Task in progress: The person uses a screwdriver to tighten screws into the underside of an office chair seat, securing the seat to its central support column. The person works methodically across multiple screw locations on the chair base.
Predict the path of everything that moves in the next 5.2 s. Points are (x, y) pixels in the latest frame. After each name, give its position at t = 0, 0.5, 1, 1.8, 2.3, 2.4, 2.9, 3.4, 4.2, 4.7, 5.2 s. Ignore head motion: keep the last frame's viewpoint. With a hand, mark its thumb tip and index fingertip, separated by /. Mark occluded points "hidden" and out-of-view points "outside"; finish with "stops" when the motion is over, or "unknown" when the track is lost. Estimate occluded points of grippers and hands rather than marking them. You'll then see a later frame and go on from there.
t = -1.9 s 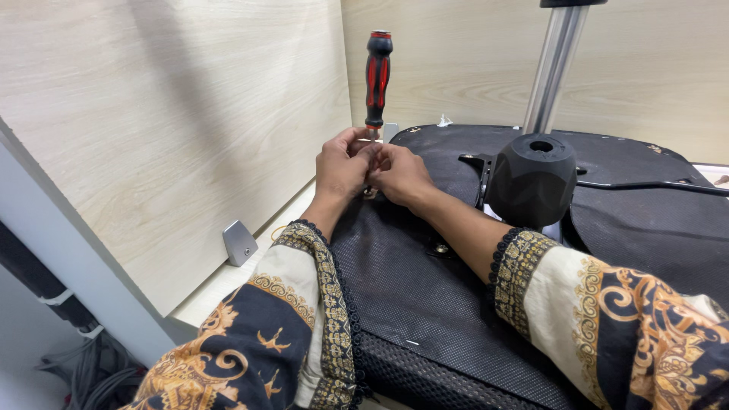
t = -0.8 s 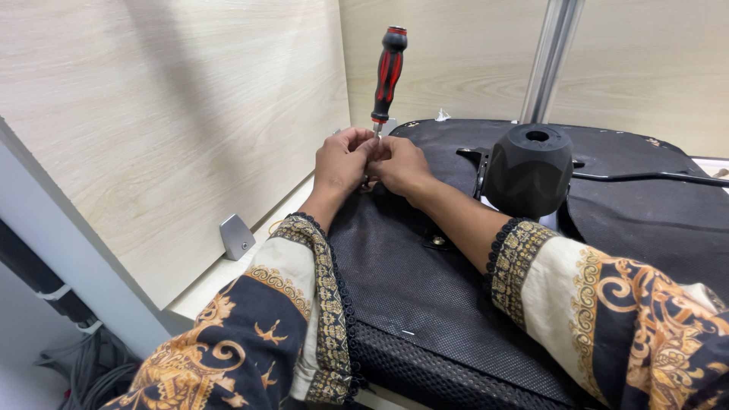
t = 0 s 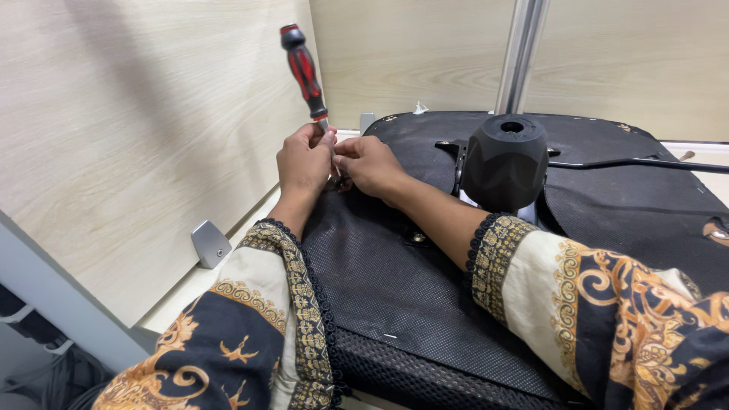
right hand: (334, 159)/(326, 156) (338, 158)/(333, 161) (336, 161)/(338, 162) (337, 168)/(335, 162) (335, 169)/(334, 162) (336, 171)/(336, 165) (331, 166)/(330, 159) (339, 171)/(343, 166) (331, 171)/(337, 167) (333, 170)/(329, 163) (332, 172)/(341, 169)

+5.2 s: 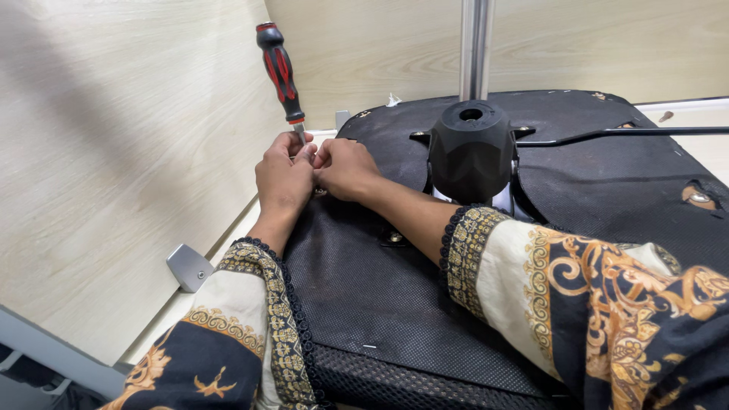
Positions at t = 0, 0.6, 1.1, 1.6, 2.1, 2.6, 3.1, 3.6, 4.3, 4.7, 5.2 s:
red and black screwdriver: (288, 98) (285, 101) (280, 101) (276, 104) (288, 101) (280, 99) (374, 65) (425, 54) (471, 95) (582, 110) outside
left hand: (310, 147)/(307, 141) (310, 146)/(305, 146) (311, 144)/(304, 146) (302, 145)/(303, 140) (309, 146)/(308, 143) (299, 133)/(305, 142) (366, 107)/(372, 126) (422, 87)/(430, 108) (419, 135)/(415, 122) outside outside/(690, 113)
right hand: (312, 175)/(321, 170) (315, 176)/(316, 170) (316, 176)/(315, 175) (309, 176)/(310, 171) (316, 181)/(322, 176) (322, 188)/(327, 177) (391, 130)/(400, 123) (472, 79)/(461, 97) (496, 73)/(485, 85) (619, 81)/(612, 92) outside

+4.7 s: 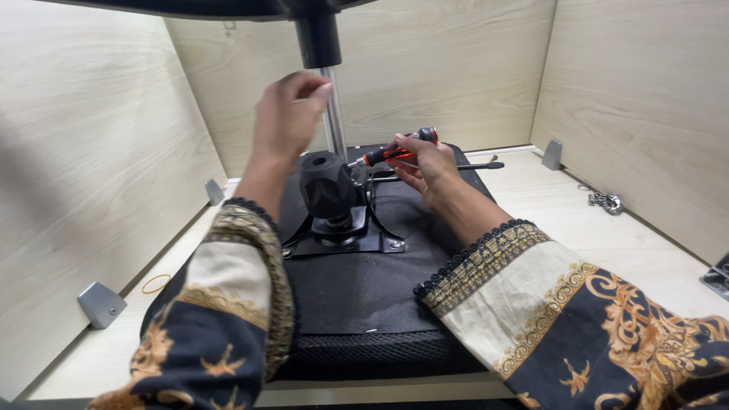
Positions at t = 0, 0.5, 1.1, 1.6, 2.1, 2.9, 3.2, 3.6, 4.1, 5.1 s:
red and black screwdriver: (385, 154) (474, 144) (476, 127) (472, 123) (476, 130) (471, 132) (476, 125) (467, 103) (416, 90) (207, 145)
small metal screw: (493, 158) (493, 158) (493, 158) (493, 158) (493, 158) (500, 161) (503, 162) (474, 118) (435, 100) hidden
left hand: (324, 92)/(323, 90) (472, 158)/(454, 155) (475, 135)/(466, 144) (474, 132)/(469, 140) (478, 137)/(475, 143) (475, 139)/(472, 146) (480, 136)/(478, 140) (474, 110)/(464, 108) (436, 95)/(423, 104) (233, 157)/(229, 152)
right hand: (398, 137)/(401, 143) (486, 125)/(484, 140) (524, 153)/(525, 146) (512, 173)/(515, 162) (505, 173)/(514, 161) (502, 169)/(494, 165) (504, 161)/(506, 154) (480, 117)/(480, 111) (430, 111)/(432, 99) (308, 150)/(302, 156)

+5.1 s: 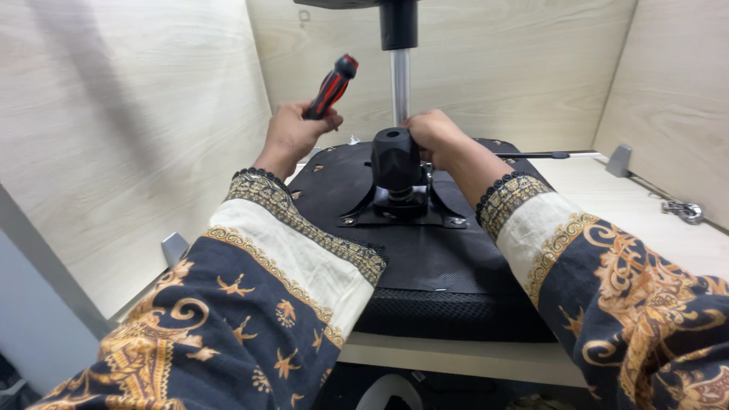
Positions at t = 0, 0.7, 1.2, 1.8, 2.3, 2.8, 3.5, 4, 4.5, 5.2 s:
red and black screwdriver: (319, 108) (298, 152) (320, 152) (329, 163) (330, 162) (326, 163) (318, 164) stops
left hand: (340, 121)/(335, 117) (318, 159)/(307, 158) (332, 161)/(326, 158) (339, 172)/(333, 169) (339, 172)/(331, 165) (337, 177)/(333, 169) (330, 174)/(325, 172) stops
right hand: (402, 123)/(395, 129) (336, 149)/(338, 150) (348, 173)/(345, 169) (352, 173)/(347, 168) (339, 166)/(343, 162) (335, 167)/(339, 165) (332, 167)/(337, 166) (329, 169)/(332, 167) (335, 172)/(333, 169) (330, 170)/(341, 170)

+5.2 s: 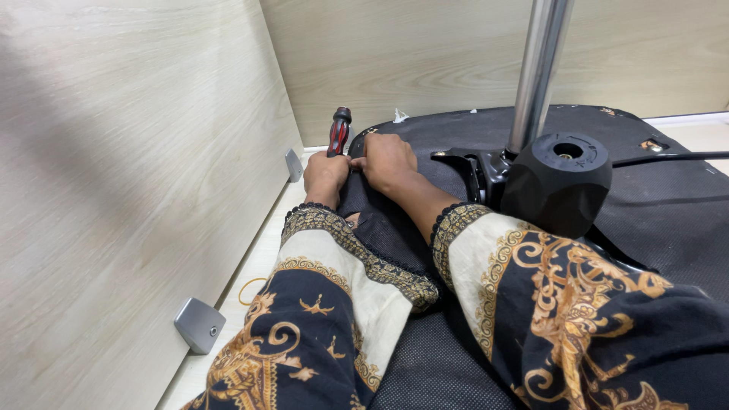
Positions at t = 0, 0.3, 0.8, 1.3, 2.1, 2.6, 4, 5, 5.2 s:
red and black screwdriver: (335, 149) (334, 148) (321, 123) (286, 106) (304, 104) (318, 100) (340, 83) (329, 94) (344, 84)
left hand: (349, 158)/(341, 160) (347, 154)/(336, 157) (333, 126)/(324, 122) (299, 99)/(285, 90) (316, 95)/(301, 86) (331, 93)/(318, 81) (348, 88)/(343, 83) (345, 100)/(333, 97) (354, 86)/(348, 88)
right hand: (355, 164)/(370, 160) (361, 163)/(358, 159) (361, 161)/(353, 161) (356, 164)/(357, 161) (352, 163)/(363, 140) (355, 164)/(363, 153) (353, 149)/(360, 147) (359, 144)/(364, 146) (359, 134)/(363, 137)

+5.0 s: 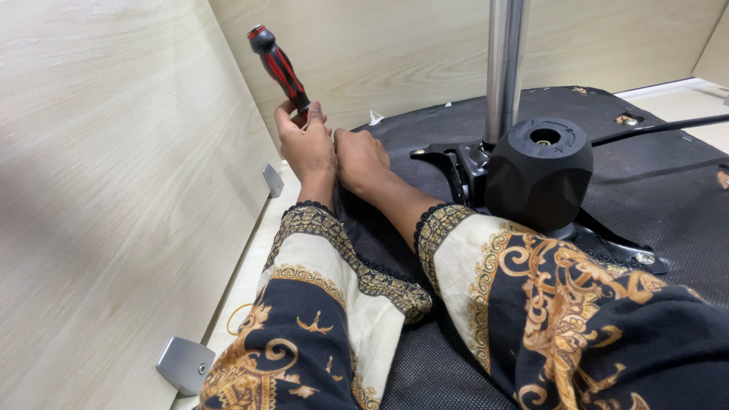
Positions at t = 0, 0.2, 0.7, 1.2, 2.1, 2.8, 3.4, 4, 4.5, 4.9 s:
red and black screwdriver: (297, 98) (312, 86) (316, 84) (317, 83) (299, 100) (304, 90) stops
left hand: (315, 102)/(302, 100) (321, 87)/(317, 90) (323, 91)/(319, 88) (320, 94)/(318, 86) (321, 91)/(309, 98) (320, 93)/(307, 93) (314, 92)/(312, 92) (316, 93)/(311, 96) (320, 93)/(307, 97) (308, 100)/(301, 95)

